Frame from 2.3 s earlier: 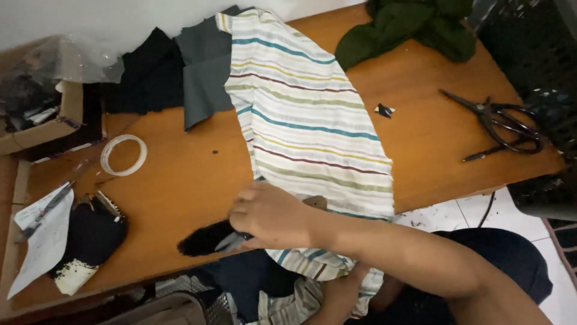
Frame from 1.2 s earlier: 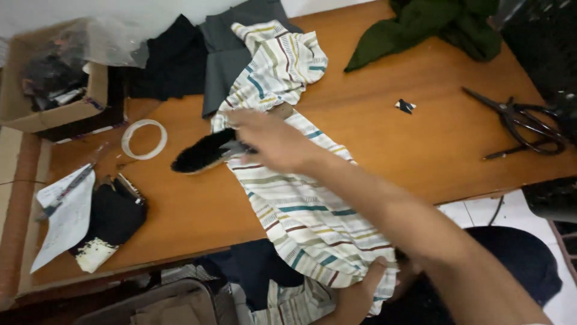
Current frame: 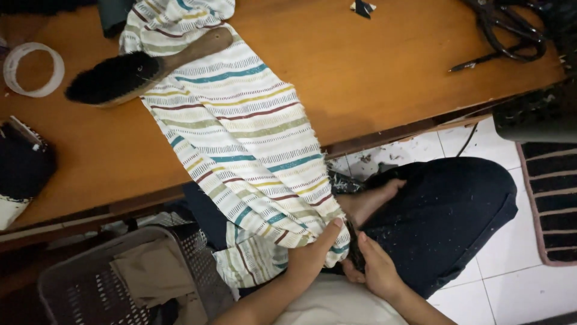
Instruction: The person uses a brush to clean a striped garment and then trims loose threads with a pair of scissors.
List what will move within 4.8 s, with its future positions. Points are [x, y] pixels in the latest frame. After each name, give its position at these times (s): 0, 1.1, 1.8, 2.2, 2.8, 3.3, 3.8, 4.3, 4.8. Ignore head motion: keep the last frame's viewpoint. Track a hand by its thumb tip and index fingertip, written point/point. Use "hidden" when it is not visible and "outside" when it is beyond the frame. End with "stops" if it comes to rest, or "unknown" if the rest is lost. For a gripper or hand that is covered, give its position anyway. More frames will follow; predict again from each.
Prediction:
striped white garment: [243, 135] [251, 147] [249, 148] [248, 142] [249, 145] [248, 145] [249, 145] [251, 144] [253, 143]
small black thread snips: [355, 246] [348, 247] [346, 240] [365, 215] [342, 231] [341, 230] [341, 227] [340, 220] [341, 215]
left hand: [339, 220]/[312, 190] [338, 222]/[328, 204] [338, 209]/[330, 207] [328, 215]/[313, 193] [332, 217]/[310, 190] [334, 214]/[310, 188] [331, 215]/[315, 190] [333, 214]/[325, 197] [334, 210]/[326, 194]
right hand: [361, 231]/[345, 263] [339, 251]/[342, 247] [353, 222]/[339, 254] [374, 200]/[356, 219] [347, 218]/[332, 250] [347, 210]/[332, 243] [348, 209]/[333, 243] [346, 205]/[329, 233] [344, 198]/[328, 228]

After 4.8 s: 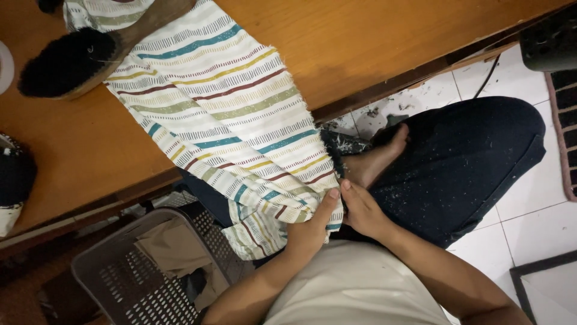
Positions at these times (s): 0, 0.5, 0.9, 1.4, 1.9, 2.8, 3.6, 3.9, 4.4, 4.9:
striped white garment: [236, 124] [239, 123] [230, 117] [223, 112] [220, 119] [223, 120] [226, 123] stops
small black thread snips: [343, 191] [351, 191] [359, 193] [356, 180] [358, 185] [341, 185] [340, 183] stops
left hand: [334, 189]/[325, 170] [330, 191]/[314, 163] [306, 186]/[309, 177] [308, 186]/[299, 167] [319, 175]/[314, 162] [333, 183]/[319, 161] [336, 171]/[315, 158] [333, 171]/[314, 155] [333, 172]/[317, 158] [332, 178]/[316, 162]
right hand: [345, 172]/[330, 207] [363, 177]/[341, 201] [338, 196]/[341, 199] [334, 181]/[338, 180] [336, 188]/[337, 187] [342, 174]/[334, 195] [340, 172]/[333, 193] stops

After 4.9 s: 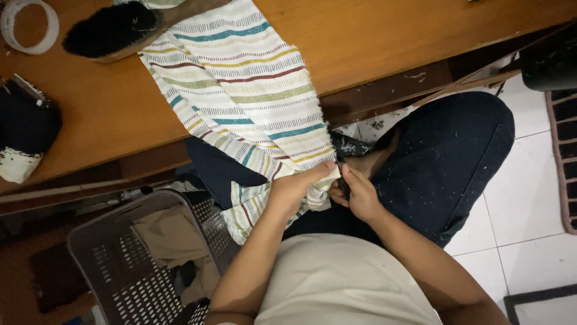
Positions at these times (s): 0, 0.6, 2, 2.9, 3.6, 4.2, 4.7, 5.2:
small black thread snips: [341, 174] [339, 169] [337, 171] [338, 171] [335, 165] [337, 167] [333, 161] [336, 161]
left hand: [337, 164]/[322, 152] [337, 163]/[325, 150] [333, 152]/[314, 146] [335, 149]/[319, 144] [334, 151]/[320, 148] stops
right hand: [345, 166]/[335, 182] [344, 160]/[333, 181] [341, 162]/[332, 184] [342, 162]/[330, 180] [339, 155]/[330, 175] [340, 157]/[334, 173] [335, 142]/[325, 167] [336, 148]/[325, 154]

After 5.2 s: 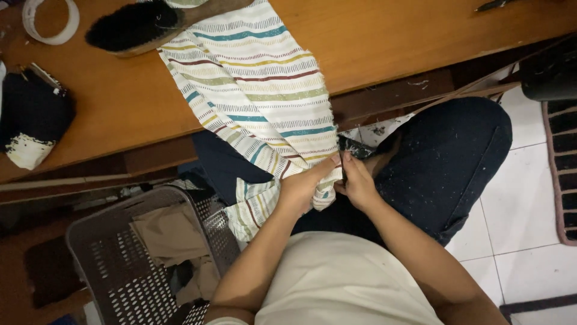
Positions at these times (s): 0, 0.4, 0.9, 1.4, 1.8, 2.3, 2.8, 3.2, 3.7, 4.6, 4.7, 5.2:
small black thread snips: [343, 162] [343, 159] [340, 148] [340, 147] [339, 147] [341, 154] [339, 145] [338, 142] [337, 142] [337, 134] [337, 134] [343, 151]
left hand: [342, 147]/[334, 152] [349, 149]/[332, 144] [347, 151]/[332, 144] [348, 151]/[332, 146] [353, 145]/[335, 142] [350, 151]/[330, 148] [345, 152]/[338, 155] [346, 151]/[336, 155] [344, 152]/[332, 152] [347, 157]/[339, 159] [348, 156]/[340, 158] [340, 162]/[323, 161]
right hand: [343, 150]/[332, 155] [346, 145]/[343, 148] [345, 144]/[336, 160] [344, 138]/[334, 170] [344, 143]/[332, 171] [342, 147]/[325, 161] [345, 129]/[327, 160] [345, 125]/[327, 156] [339, 134]/[327, 158] [339, 122]/[322, 152] [339, 122]/[320, 152] [355, 137]/[337, 151]

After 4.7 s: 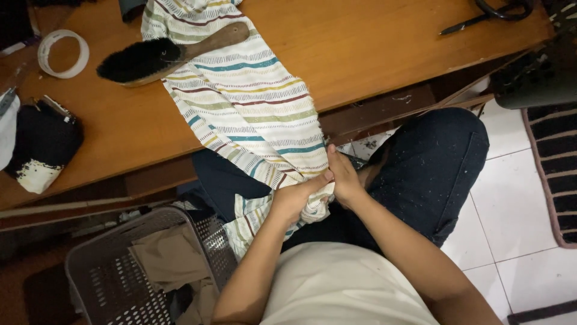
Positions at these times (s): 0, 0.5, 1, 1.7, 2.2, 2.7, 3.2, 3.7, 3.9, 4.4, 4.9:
small black thread snips: [327, 147] [335, 163] [347, 167] [355, 165] [360, 205] [326, 157] [323, 151] [324, 148] [324, 147] [324, 155] [321, 143]
left hand: [339, 167]/[332, 170] [332, 173]/[317, 174] [319, 162]/[301, 178] [331, 169]/[316, 160] [329, 149]/[318, 160] [319, 154]/[287, 145] [319, 147]/[284, 147] [317, 154]/[299, 143] [318, 154]/[302, 144] [318, 155]/[296, 144] [318, 153]/[297, 145]
right hand: [328, 136]/[313, 164] [345, 150]/[330, 164] [325, 171]/[326, 169] [336, 167]/[335, 167] [352, 236]/[342, 200] [334, 140]/[312, 157] [328, 139]/[306, 160] [325, 140]/[306, 161] [325, 140]/[308, 157] [321, 142]/[312, 151] [323, 138]/[307, 153]

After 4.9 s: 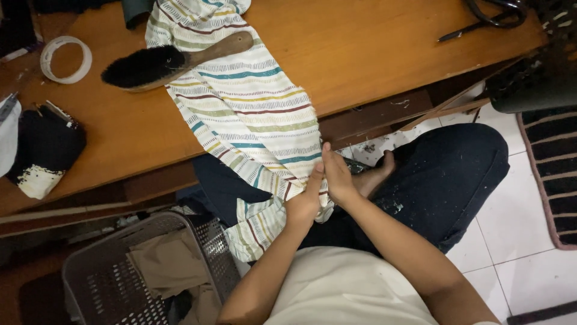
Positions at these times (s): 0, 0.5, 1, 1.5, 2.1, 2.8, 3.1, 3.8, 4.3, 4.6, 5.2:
small black thread snips: [323, 147] [324, 146] [322, 144] [324, 155] [322, 147] [321, 145] [322, 144] [320, 139] [322, 137] [331, 165] [348, 175]
left hand: [320, 158]/[299, 150] [321, 158]/[296, 149] [323, 162]/[302, 150] [324, 158]/[299, 152] [324, 161]/[303, 148] [321, 165]/[297, 151] [324, 165]/[297, 150] [325, 162]/[305, 148] [325, 162]/[304, 150] [329, 157]/[313, 151] [316, 169]/[296, 172]
right hand: [325, 142]/[308, 157] [325, 141]/[317, 151] [324, 135]/[316, 141] [327, 153]/[314, 154] [326, 147]/[317, 147] [325, 148]/[311, 152] [326, 147]/[315, 148] [334, 135]/[318, 159] [332, 133]/[310, 155] [335, 163]/[326, 171] [329, 176]/[330, 174]

